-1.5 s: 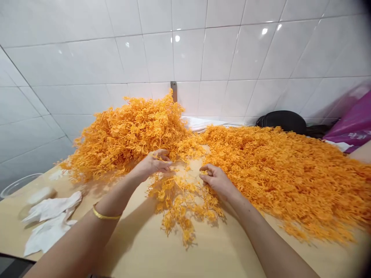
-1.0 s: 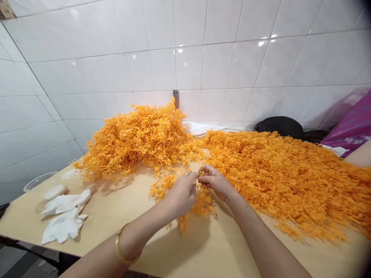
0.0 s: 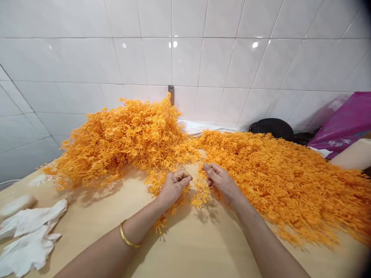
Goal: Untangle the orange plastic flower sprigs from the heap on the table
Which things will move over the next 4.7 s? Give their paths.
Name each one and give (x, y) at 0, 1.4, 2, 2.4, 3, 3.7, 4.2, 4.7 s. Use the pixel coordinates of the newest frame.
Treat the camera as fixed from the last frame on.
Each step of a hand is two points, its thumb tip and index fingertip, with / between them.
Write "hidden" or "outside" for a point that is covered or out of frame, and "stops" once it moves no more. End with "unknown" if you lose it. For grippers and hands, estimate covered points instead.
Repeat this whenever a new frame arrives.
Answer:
orange plastic flower sprig: (177, 193) (167, 194) (166, 193) (167, 195) (164, 196) (164, 196) (164, 195) (160, 196)
small bunch of orange florets: hidden hidden hidden (205, 174) (220, 167) (200, 175) (206, 172) (210, 173)
left hand: (194, 176)/(193, 183) (200, 182)/(192, 190) (197, 183)/(191, 190) (196, 181)/(191, 189) (196, 184)/(190, 188) (189, 182)/(190, 178) (196, 177)/(193, 182) (190, 174)/(187, 179)
right hand: (205, 168)/(205, 173) (203, 166)/(205, 174) (192, 182)/(192, 185) (206, 165)/(207, 171) (222, 160)/(225, 157) (194, 174)/(194, 172) (209, 161)/(213, 168) (207, 171)/(211, 167)

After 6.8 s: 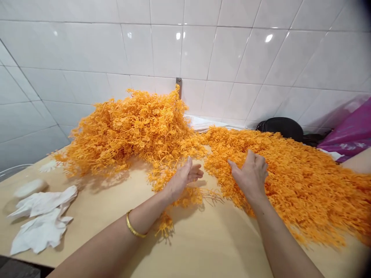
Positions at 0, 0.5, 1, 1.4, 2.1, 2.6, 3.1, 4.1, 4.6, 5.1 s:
orange plastic flower sprig: (173, 195) (173, 195) (170, 216) (174, 213) (180, 205) (177, 215) (180, 209) (167, 188) (167, 193) (162, 194)
left hand: (191, 159)/(204, 168) (184, 205)/(180, 228) (192, 231)/(191, 235) (190, 225)/(177, 223) (156, 203)/(152, 209) (198, 226)/(212, 218) (221, 201)/(223, 198) (206, 164)/(201, 168) (198, 162)/(195, 168) (195, 160)/(193, 164)
right hand: (231, 161)/(248, 151) (210, 190)/(205, 185) (204, 234)/(203, 243) (212, 223)/(210, 227) (215, 207)/(222, 219) (215, 220)/(212, 223) (221, 190)/(218, 188) (205, 168)/(206, 175) (228, 161)/(230, 158) (200, 175)/(204, 186)

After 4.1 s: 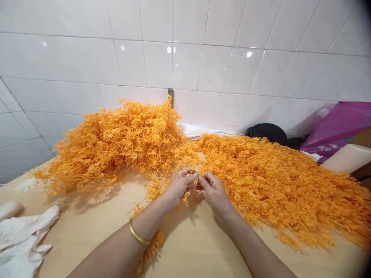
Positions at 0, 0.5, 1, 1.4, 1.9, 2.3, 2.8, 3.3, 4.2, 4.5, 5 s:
orange plastic flower sprig: (161, 201) (162, 205) (156, 207) (157, 200) (155, 236) (153, 224) (168, 210) (177, 208) (174, 226) (175, 226) (171, 222)
left hand: (200, 173)/(196, 177) (193, 171)/(190, 176) (189, 168)/(188, 173) (198, 171)/(198, 179) (202, 208)/(207, 183) (128, 238)/(129, 250) (149, 234)/(152, 235) (141, 211)/(144, 214) (212, 256)/(208, 243) (221, 261)/(215, 242) (212, 245)/(209, 250)
right hand: (199, 176)/(201, 184) (221, 168)/(223, 165) (195, 184)/(199, 195) (239, 166)/(234, 172) (241, 189)/(241, 183) (184, 256)/(173, 254) (189, 259)/(177, 263) (239, 228)/(237, 222) (230, 267)/(217, 250) (216, 254)/(206, 239) (218, 240)/(216, 256)

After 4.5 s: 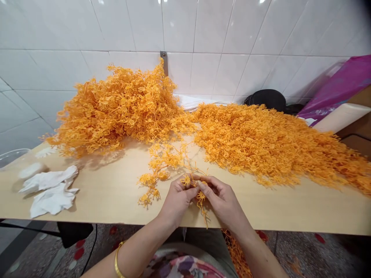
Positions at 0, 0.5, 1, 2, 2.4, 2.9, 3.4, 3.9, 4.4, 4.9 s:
orange plastic flower sprig: (171, 171) (168, 169) (167, 171) (164, 169) (167, 170) (169, 170) (166, 168) (170, 163) (165, 157) (162, 159)
small bunch of orange florets: hidden (194, 196) (205, 184) (209, 171) (196, 168) (254, 141) hidden hidden hidden hidden
left hand: (205, 188)/(202, 179) (198, 179)/(197, 183) (195, 174)/(194, 177) (191, 171)/(193, 180) (195, 173)/(194, 189) (193, 175)/(200, 179) (194, 196)/(200, 195) (187, 197)/(192, 197) (132, 171)/(142, 173) (179, 170)/(176, 168)
right hand: (201, 185)/(196, 179) (204, 178)/(203, 188) (201, 181)/(200, 183) (199, 173)/(199, 170) (186, 170)/(193, 180) (243, 141)/(245, 140) (251, 149)/(253, 151) (191, 165)/(187, 159) (197, 152)/(193, 156) (187, 152)/(182, 157)

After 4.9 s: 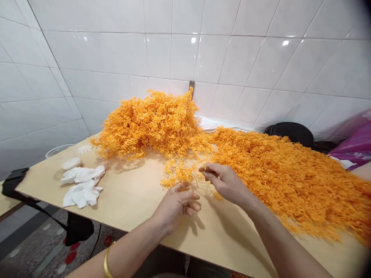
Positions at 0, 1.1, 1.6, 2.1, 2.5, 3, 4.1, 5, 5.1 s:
orange plastic flower sprig: (183, 176) (168, 175) (171, 183) (178, 186) (183, 187) (184, 186) (201, 194) (209, 195) (207, 195)
left hand: (197, 191)/(193, 187) (171, 179)/(166, 181) (179, 183)/(180, 177) (195, 189)/(195, 189) (169, 173)/(167, 181) (194, 182)/(196, 170) unknown
right hand: (207, 174)/(202, 178) (213, 158)/(206, 164) (222, 174)/(221, 173) (202, 193)/(199, 181) (210, 193)/(203, 182) (195, 209)/(193, 209) (242, 220)/(226, 206) (247, 211)/(235, 194) (245, 204)/(233, 190)

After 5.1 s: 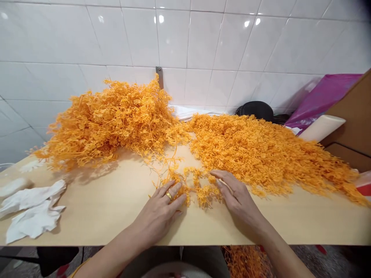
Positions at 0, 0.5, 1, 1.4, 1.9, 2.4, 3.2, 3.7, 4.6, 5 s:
orange plastic flower sprig: (184, 184) (167, 174) (172, 182) (169, 193) (178, 175) (173, 191) (171, 188) (184, 187) (179, 179) (178, 189)
left hand: (179, 210)/(188, 198) (163, 194)/(166, 197) (158, 197)/(169, 193) (185, 218)/(192, 221) (191, 186)/(184, 178) (168, 210)/(163, 223) (170, 161)/(171, 162) (153, 167)/(148, 169) (164, 162)/(166, 168) (167, 168)/(171, 172)
right hand: (218, 183)/(207, 173) (221, 171)/(211, 168) (200, 179)/(196, 171) (200, 208)/(194, 199) (210, 182)/(207, 178) (192, 168)/(196, 177) (171, 160)/(174, 160) (184, 159)/(186, 165) (188, 154)/(190, 159) (180, 165)/(180, 161)

